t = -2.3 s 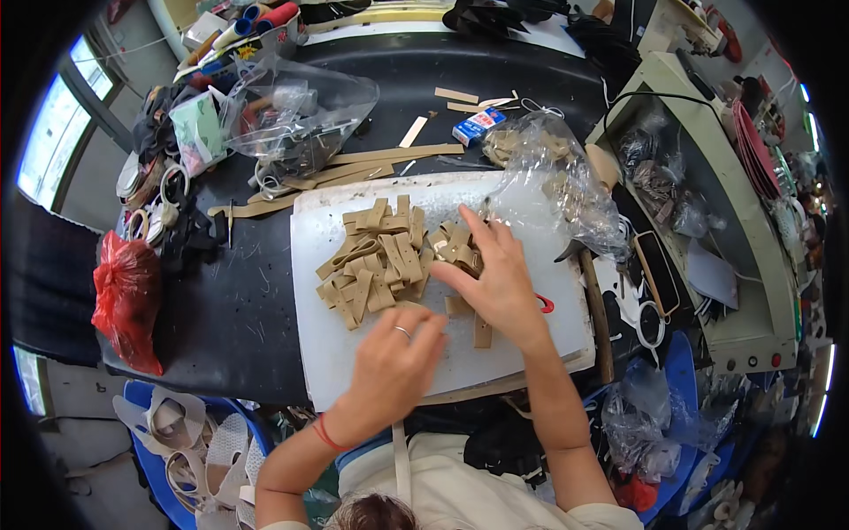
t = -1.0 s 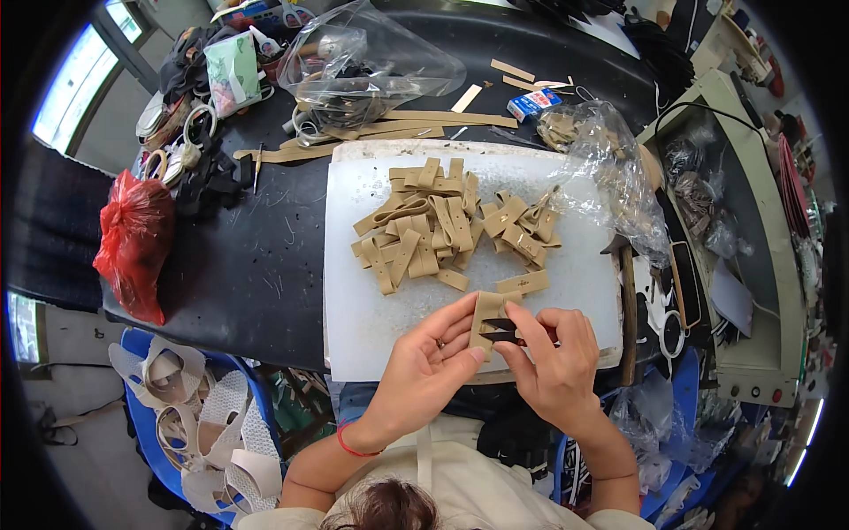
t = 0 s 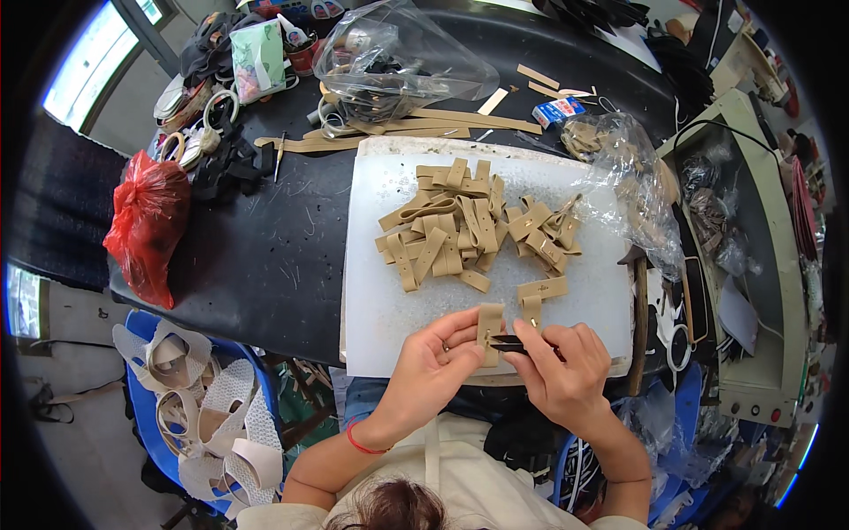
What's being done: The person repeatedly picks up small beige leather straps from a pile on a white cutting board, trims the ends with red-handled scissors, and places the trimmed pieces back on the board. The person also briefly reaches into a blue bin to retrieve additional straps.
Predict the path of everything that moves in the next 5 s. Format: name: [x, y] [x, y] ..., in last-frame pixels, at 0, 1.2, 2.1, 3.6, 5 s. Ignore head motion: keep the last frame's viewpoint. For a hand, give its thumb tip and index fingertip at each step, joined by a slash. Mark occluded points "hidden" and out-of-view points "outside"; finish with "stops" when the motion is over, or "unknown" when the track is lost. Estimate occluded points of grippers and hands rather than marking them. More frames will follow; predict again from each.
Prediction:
red-handled thread snips: [515, 344] hidden [488, 339] [496, 299] [486, 347]
beige strap loop: [490, 334] [491, 324] [278, 245] stops
beige strap loop: hidden hidden [417, 288] [448, 330] [343, 292]
beige strap loop: hidden hidden [451, 293] [431, 300] [431, 300]
small gold metal clasp: hidden [490, 336] [457, 342] [452, 329] hidden
left hand: [479, 347]/[487, 312] [466, 362]/[478, 330] [393, 306]/[400, 284] [435, 342]/[444, 320] [335, 298]/[334, 291]
right hand: [513, 355]/[524, 326] [477, 349]/[500, 314] [465, 356]/[467, 331] [461, 335]/[463, 316] [464, 348]/[473, 319]

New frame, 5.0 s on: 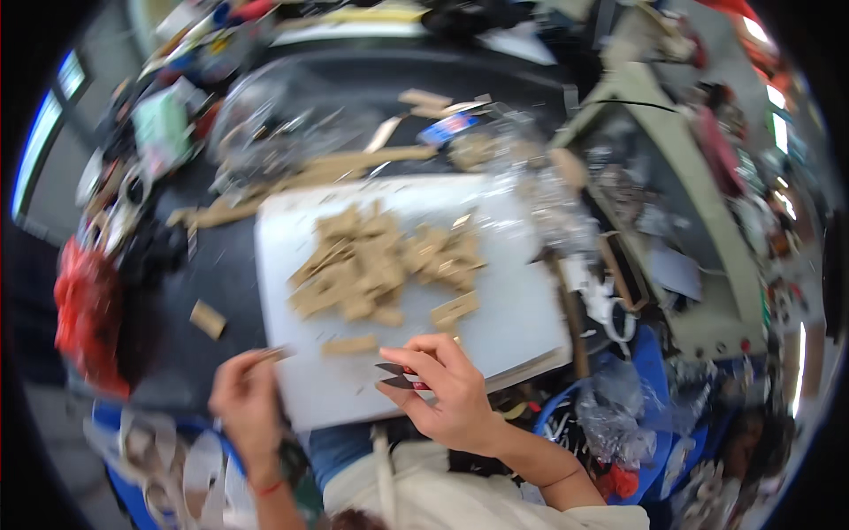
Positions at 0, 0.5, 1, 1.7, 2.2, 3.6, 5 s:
red-handled thread snips: [405, 378] [447, 351] [407, 367] [437, 351] [407, 354] [441, 364] [449, 362]
beige strap loop: [272, 355] [221, 356] stops
beige strap loop: hidden [416, 344] [382, 372] [390, 366] [385, 354] [396, 378] [233, 285]
left hand: [267, 362]/[265, 356] [352, 375]/[347, 348] [376, 372]/[393, 355] [388, 380]/[390, 344] [380, 373]/[379, 340] [380, 381]/[396, 357] [333, 347]/[335, 335]
right hand: [390, 381]/[389, 354] [424, 360]/[433, 349] [412, 377]/[420, 352] [411, 354]/[423, 338] [409, 363]/[416, 343] [408, 380]/[409, 350] [416, 386]/[413, 364]

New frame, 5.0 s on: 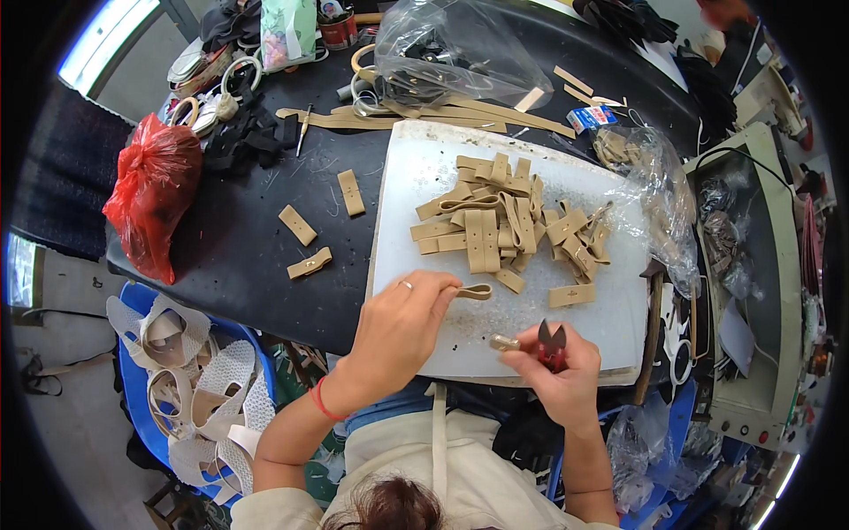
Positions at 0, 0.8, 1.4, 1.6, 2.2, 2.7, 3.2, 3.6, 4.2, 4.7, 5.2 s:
red-handled thread snips: [552, 347] [551, 333] [551, 304] [549, 303] [540, 336] [540, 333] [543, 355] [533, 372] [574, 337] [546, 341] [515, 343]
beige strap loop: [470, 291] [494, 336] [505, 329] [503, 324] [488, 351] [486, 350] [491, 363] [484, 365] [355, 283] [313, 266] [313, 266]
beige strap loop: [572, 295] [572, 295] [572, 295] [572, 295] [572, 295] [572, 295] [572, 295] [572, 295] [572, 295] [507, 350] [492, 333]
small gold metal clasp: [504, 343] [500, 342] [499, 334] [497, 329] [491, 352] [486, 353] hidden hidden hidden hidden hidden
left hand: [446, 293]/[453, 282] [493, 363]/[495, 328] [483, 332]/[493, 326] [472, 323]/[488, 320] [476, 359]/[487, 338] [472, 357]/[481, 333] [484, 366]/[496, 345] [481, 371]/[490, 349] [344, 297]/[347, 282] [485, 365]/[483, 304] [479, 346]/[482, 307]
right hand: [510, 361]/[516, 337] [508, 339]/[519, 324] [519, 324]/[509, 313] [518, 319]/[507, 311] [507, 351]/[505, 337] [514, 348]/[516, 337] [509, 357]/[512, 349] [503, 367]/[511, 357] [540, 330]/[562, 313] [524, 337]/[528, 318] [510, 352]/[528, 326]

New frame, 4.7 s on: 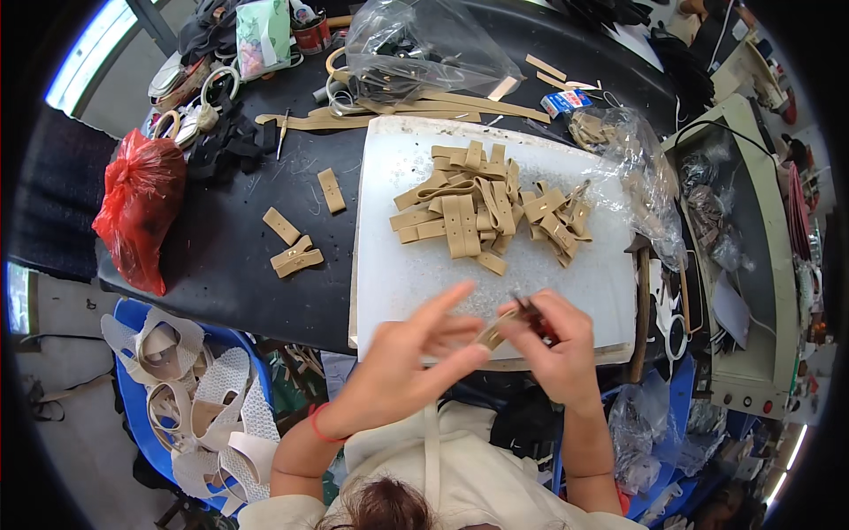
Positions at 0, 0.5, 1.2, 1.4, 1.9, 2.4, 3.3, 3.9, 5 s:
red-handled thread snips: [536, 321] [504, 325] [484, 352] [491, 331] [486, 325] [542, 333] [537, 350] [555, 313] [547, 313]
beige strap loop: [496, 331] [479, 315] [467, 344] [467, 327] [471, 316] [477, 328] [449, 284] [291, 182] [291, 182]
small gold metal clasp: hidden hidden hidden hidden hidden hidden [511, 348] [511, 311] [508, 316]
left hand: [475, 348]/[470, 287] [468, 330]/[469, 291] [459, 315]/[464, 332] [460, 314]/[464, 317] [465, 336]/[462, 303] [460, 338]/[477, 314] [424, 316]/[434, 288] [438, 253]/[465, 225] [479, 333]/[493, 303]
right hand: [513, 318]/[516, 299] [500, 334]/[516, 307] [495, 359]/[496, 340] [499, 344]/[508, 318] [488, 336]/[498, 315] [500, 348]/[515, 306] [487, 353]/[513, 331] [518, 325]/[521, 311] [505, 321]/[514, 301]

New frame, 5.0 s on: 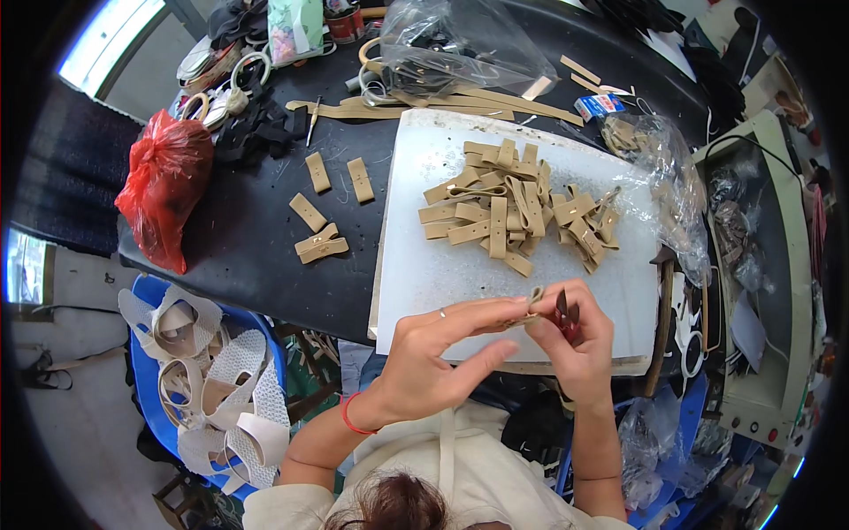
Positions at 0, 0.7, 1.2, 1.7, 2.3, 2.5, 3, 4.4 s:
red-handled thread snips: [566, 318] [548, 302] [568, 307] [554, 308] [519, 315] [546, 319] hidden [733, 514]
beige strap loop: [528, 309] [498, 324] [509, 322] [499, 324] [484, 326] [498, 329] [500, 331] hidden
small gold metal clasp: [528, 318] [500, 322] [509, 322] hidden hidden hidden hidden hidden
left hand: [498, 333]/[514, 305] [496, 336]/[497, 320] [492, 335]/[503, 311] [490, 333]/[499, 305] [474, 329]/[481, 315] [494, 335]/[505, 317] [484, 334]/[494, 315] [403, 195]/[395, 172]
right hand: [525, 323]/[535, 304] [513, 321]/[512, 312] [535, 316]/[528, 300] [526, 326]/[521, 315] [500, 337]/[495, 325] [525, 339]/[515, 326] [506, 336]/[517, 333] [733, 506]/[725, 506]

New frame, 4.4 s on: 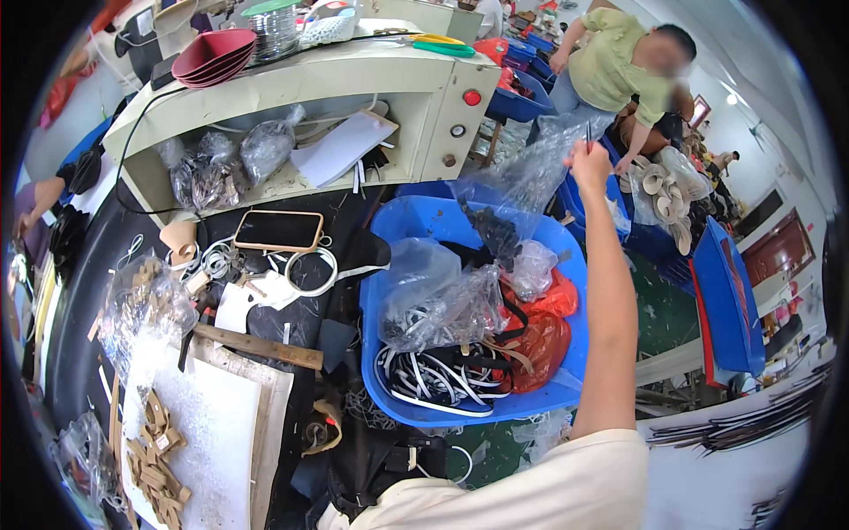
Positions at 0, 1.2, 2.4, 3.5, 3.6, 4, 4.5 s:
red-handled thread snips: [589, 138] hidden [443, 373] [421, 389] [358, 424] [253, 523] [287, 514]
beige strap loop: hidden outside hidden hidden hidden hidden [271, 529]
long clear plastic bag: [524, 179] hidden [492, 215] stops
crumpled clear plastic bag: [451, 311] hidden [456, 333] stops
left hand: outside outside outside outside/[160, 529] outside/[166, 529] outside/[233, 524] outside/[249, 519]
right hand: [577, 141]/[575, 151] [478, 187]/[490, 172] [433, 378]/[434, 364] [416, 379]/[416, 362] [356, 418]/[347, 404] outside/[250, 519] outside/[273, 518]

